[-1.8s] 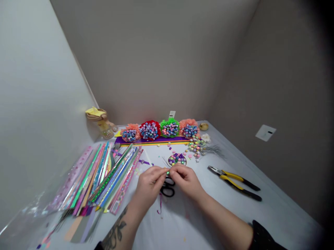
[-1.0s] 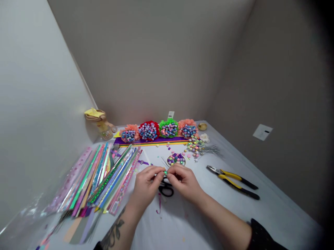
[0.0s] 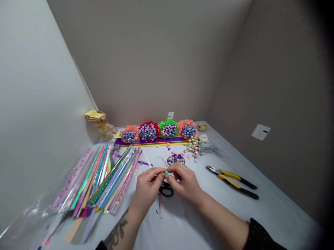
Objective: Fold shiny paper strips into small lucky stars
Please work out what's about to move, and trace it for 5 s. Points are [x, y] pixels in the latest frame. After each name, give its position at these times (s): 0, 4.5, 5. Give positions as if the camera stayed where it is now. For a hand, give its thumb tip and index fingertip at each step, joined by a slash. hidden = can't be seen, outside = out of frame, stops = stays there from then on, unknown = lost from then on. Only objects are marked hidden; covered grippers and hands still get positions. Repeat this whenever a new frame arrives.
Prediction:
clear packet of shiny paper strips: [115, 178] [114, 173] [85, 205]
left hand: [162, 173]/[166, 172] [122, 181]/[123, 182] [92, 187]/[94, 183]
right hand: [169, 176]/[168, 175] [186, 158]/[185, 161] [186, 158]/[185, 160]

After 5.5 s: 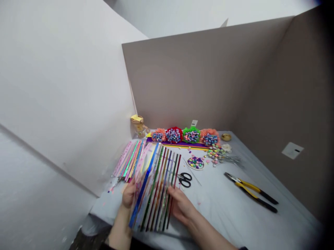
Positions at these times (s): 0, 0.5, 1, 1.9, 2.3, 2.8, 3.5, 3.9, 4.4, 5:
clear packet of shiny paper strips: [155, 187] [176, 188] [172, 207] [165, 223] [183, 216] [183, 213] [182, 215] [180, 222] [180, 222] [181, 219]
right hand: [168, 187]/[162, 182] [189, 191]/[189, 190] [203, 197]/[204, 184] [185, 207]/[184, 209] [206, 187]/[208, 191] [215, 203]/[213, 202] [212, 207]/[208, 205] [213, 209]/[205, 206] [212, 209]/[203, 202] [213, 202]/[212, 205]

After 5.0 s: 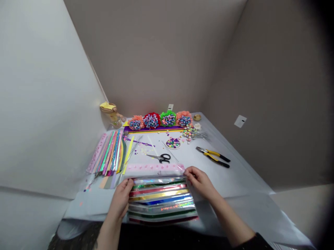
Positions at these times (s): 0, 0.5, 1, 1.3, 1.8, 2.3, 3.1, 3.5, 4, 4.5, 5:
clear packet of shiny paper strips: [160, 195] [117, 153] [111, 156] [108, 158] stops
shiny blue paper strip: hidden [192, 163] [188, 160] [183, 162] [171, 177] [168, 174] [205, 157] [169, 154] [161, 147] [164, 146] [165, 146]
shiny blue paper strip: hidden [192, 162] [189, 160] [184, 162] [171, 177] [166, 174] [132, 161] [135, 154] stops
left hand: [134, 179]/[137, 178] [103, 171]/[102, 167] unknown
right hand: [187, 173]/[186, 176] [211, 167]/[211, 165] [204, 167]/[203, 168] [191, 165]/[193, 170] [180, 181]/[180, 191] [172, 182]/[172, 180] [204, 175]/[202, 177] [169, 156]/[171, 158] [164, 150]/[164, 149] [168, 145]/[169, 145] [171, 144]/[172, 143]

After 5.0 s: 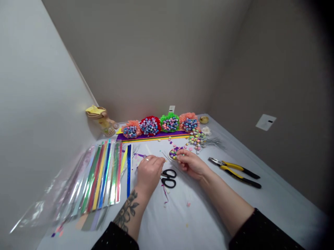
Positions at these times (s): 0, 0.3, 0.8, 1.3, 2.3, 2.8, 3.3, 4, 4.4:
shiny blue paper strip: [168, 160] [168, 160] [168, 158] [166, 159] [165, 158] [166, 159] [167, 159] [155, 172] [164, 161]
left hand: [164, 163]/[166, 162] [164, 162]/[165, 162] [164, 163]/[167, 160] [163, 160]/[164, 158] [166, 161]/[162, 158] [165, 162]/[165, 159] [167, 162]/[167, 163] [155, 157]/[155, 161] [159, 159]/[160, 162]
right hand: [176, 158]/[177, 155] [173, 162]/[169, 161] [176, 158]/[173, 160] [168, 161]/[171, 162] [167, 163]/[168, 164] [169, 161]/[171, 166] [169, 161]/[171, 166] [167, 193]/[161, 198] [168, 169]/[171, 164]

